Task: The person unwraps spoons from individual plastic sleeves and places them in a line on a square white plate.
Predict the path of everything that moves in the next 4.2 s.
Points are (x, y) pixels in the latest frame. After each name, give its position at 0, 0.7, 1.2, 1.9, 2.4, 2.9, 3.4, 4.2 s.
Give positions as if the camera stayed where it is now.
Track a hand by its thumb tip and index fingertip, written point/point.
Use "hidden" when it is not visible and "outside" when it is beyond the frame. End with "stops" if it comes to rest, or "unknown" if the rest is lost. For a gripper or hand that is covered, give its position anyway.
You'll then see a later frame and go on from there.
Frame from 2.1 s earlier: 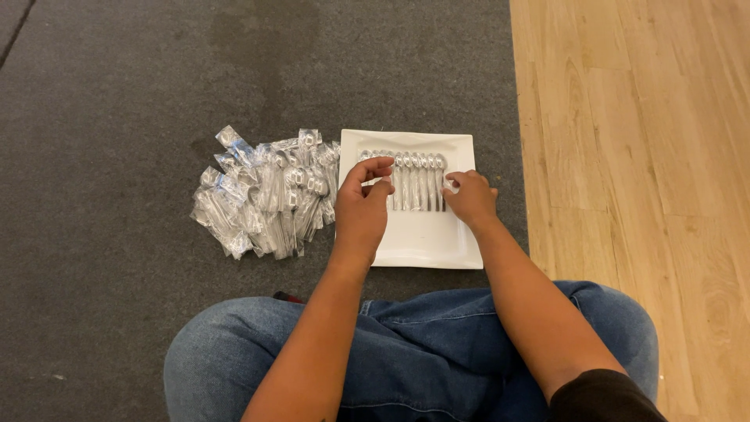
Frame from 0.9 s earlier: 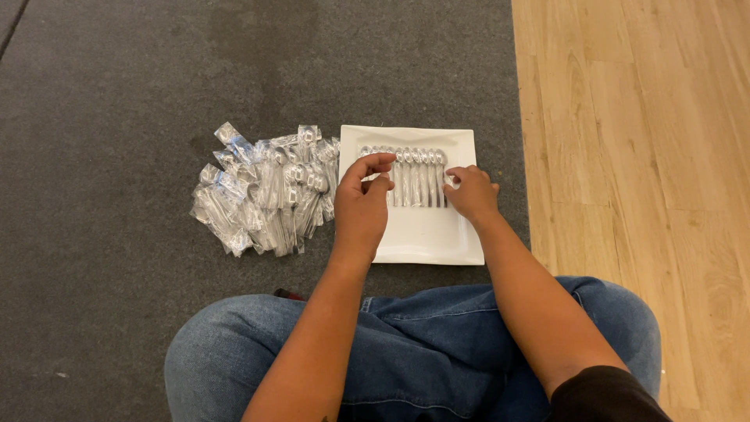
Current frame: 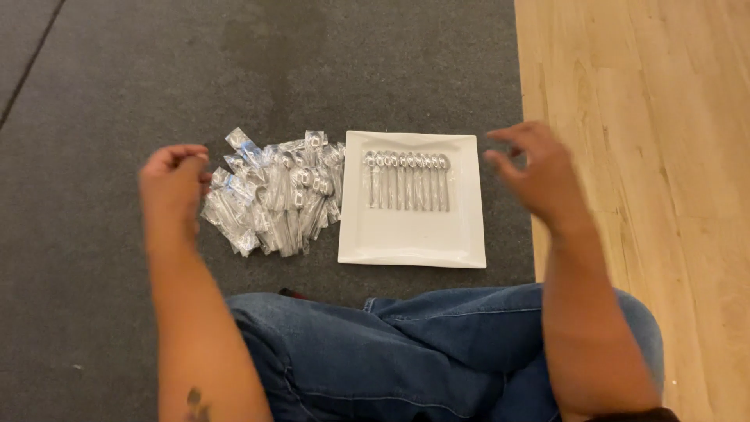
metal spoon in clear plastic sleeve: hidden hidden hidden hidden (313, 137) (407, 125) (439, 155) (435, 157)
left hand: (200, 162)/(204, 154) (280, 187)/(261, 184) (270, 185)/(264, 184) (258, 183)/(255, 182) (302, 147)/(298, 146) (421, 164)/(410, 138) (438, 183)/(435, 162) (438, 166)/(431, 150)
right hand: (491, 157)/(492, 137) (510, 182)/(508, 169) (507, 183)/(507, 171) (505, 184)/(504, 172) (494, 186)/(492, 173) (467, 170)/(467, 158) (449, 186)/(453, 179) (451, 196)/(454, 187)

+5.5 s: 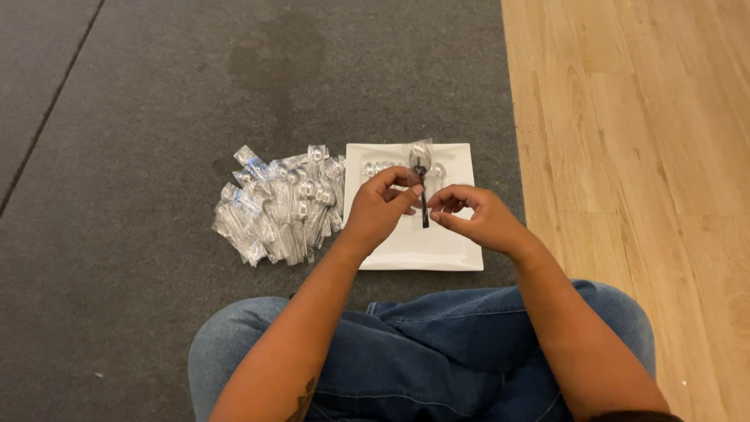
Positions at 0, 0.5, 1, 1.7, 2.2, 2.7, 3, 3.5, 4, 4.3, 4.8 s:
metal spoon in clear plastic sleeve: (423, 186) (429, 199) (430, 200) (429, 205) (429, 209) (427, 207) (429, 207) (434, 210) (428, 211) (429, 208) (425, 213)
left hand: (421, 190)/(418, 180) (429, 202)/(428, 191) (426, 194)/(425, 188) (426, 193)/(424, 191) (425, 197)/(424, 195) (420, 190)/(422, 191) (423, 195)/(423, 194) (426, 199)/(428, 197) (422, 190)/(423, 189) stops
right hand: (431, 220)/(431, 209) (433, 206)/(438, 191) (435, 203)/(440, 192) (437, 197)/(440, 187) (438, 195)/(440, 186) (437, 196)/(439, 186) (438, 194)/(438, 186) (445, 192)/(453, 165) (441, 192)/(440, 180) (441, 191)/(441, 186) (445, 190)/(441, 187)

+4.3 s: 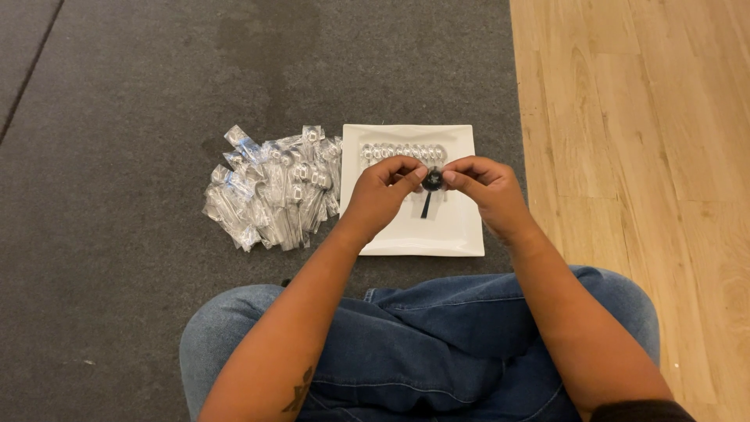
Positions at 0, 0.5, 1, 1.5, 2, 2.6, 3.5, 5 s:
metal spoon in clear plastic sleeve: (430, 191) (425, 196) (422, 194) (421, 194) (423, 197) (427, 192) (430, 193) (414, 167)
left hand: (423, 171)/(426, 169) (420, 168)/(423, 170) (415, 163)/(417, 164) (425, 178)/(419, 172) (424, 177)/(419, 176) (427, 176)/(427, 169) (429, 178)/(427, 174) (404, 150)/(403, 144)
right hand: (443, 174)/(442, 168) (446, 172)/(442, 169) (433, 184)/(432, 176) (432, 185)/(436, 168) (433, 184)/(438, 170) (441, 178)/(450, 168) (441, 173)/(444, 161) (428, 203)/(428, 195)

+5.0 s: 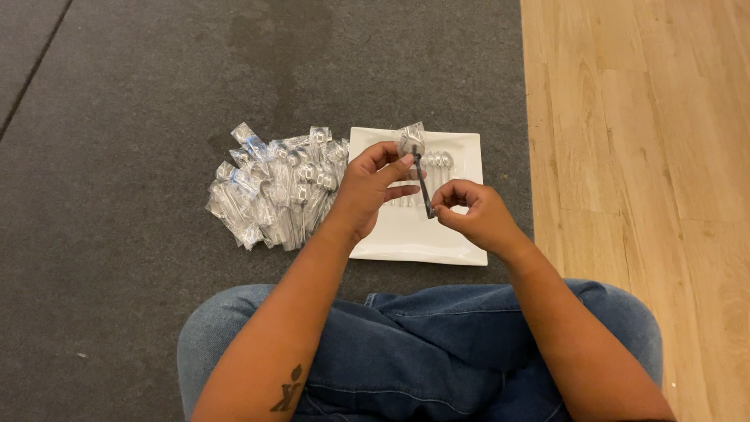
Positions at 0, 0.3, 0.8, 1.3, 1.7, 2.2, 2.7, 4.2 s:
metal spoon in clear plastic sleeve: (421, 175) (433, 191) (438, 198) (421, 185) (419, 187) (426, 197) (426, 199) (433, 196)
left hand: (412, 157)/(410, 151) (433, 177)/(429, 171) (438, 187)/(435, 178) (417, 170)/(416, 166) (415, 168)/(413, 168) (427, 180)/(426, 173) (427, 181)/(426, 176) (437, 192)/(432, 180)
right hand: (433, 211)/(433, 202) (447, 183)/(446, 174) (450, 182)/(448, 178) (445, 183)/(448, 164) (446, 183)/(448, 166) (440, 181)/(444, 164) (441, 180)/(444, 165) (448, 184)/(450, 177)

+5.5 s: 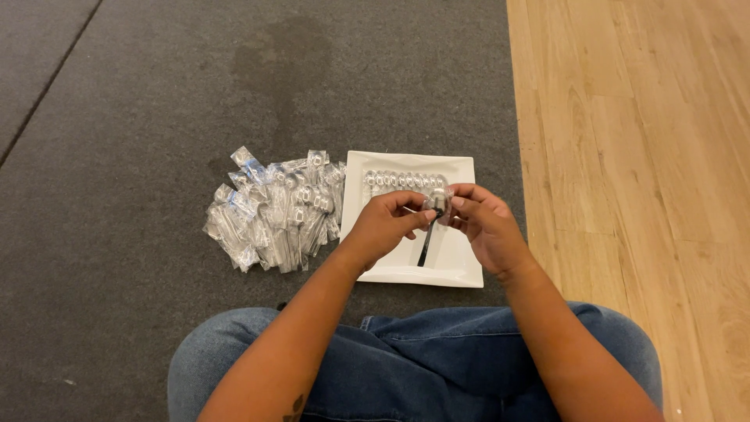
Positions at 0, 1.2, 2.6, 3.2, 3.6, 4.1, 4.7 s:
metal spoon in clear plastic sleeve: (431, 226) (415, 202) (424, 187) (430, 174) (437, 172) (437, 176) (451, 192)
left hand: (432, 217)/(432, 207) (418, 195)/(414, 183) (427, 214)/(423, 196) (431, 213)/(427, 194) (430, 219)/(428, 204) (428, 219)/(431, 208) (437, 235)/(439, 224)
right hand: (453, 199)/(447, 192) (420, 235)/(419, 228) (419, 238)/(420, 221) (419, 233)/(421, 226) (421, 228)/(423, 222) (452, 201)/(461, 190) (467, 188)/(471, 179)

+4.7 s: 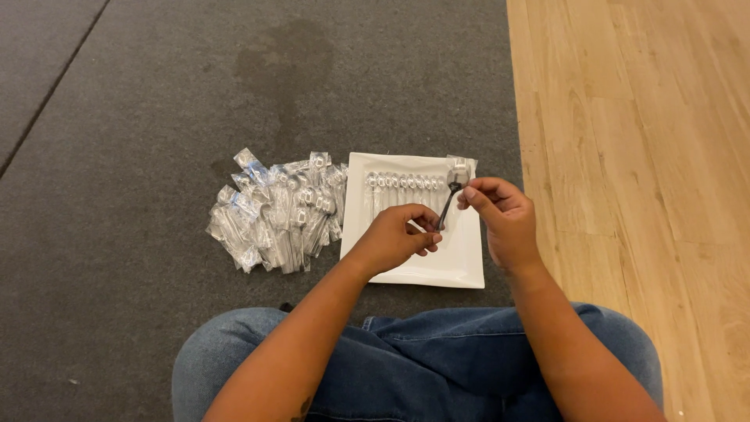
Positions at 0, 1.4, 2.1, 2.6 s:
metal spoon in clear plastic sleeve: (451, 196) (444, 184) (470, 199) (463, 207)
left hand: (438, 238)/(440, 227) (436, 234)/(432, 216) (383, 204)/(385, 188) (362, 187)/(363, 174)
right hand: (468, 191)/(472, 182) (444, 207)/(451, 185) (470, 211)/(484, 194) (469, 222)/(473, 200)

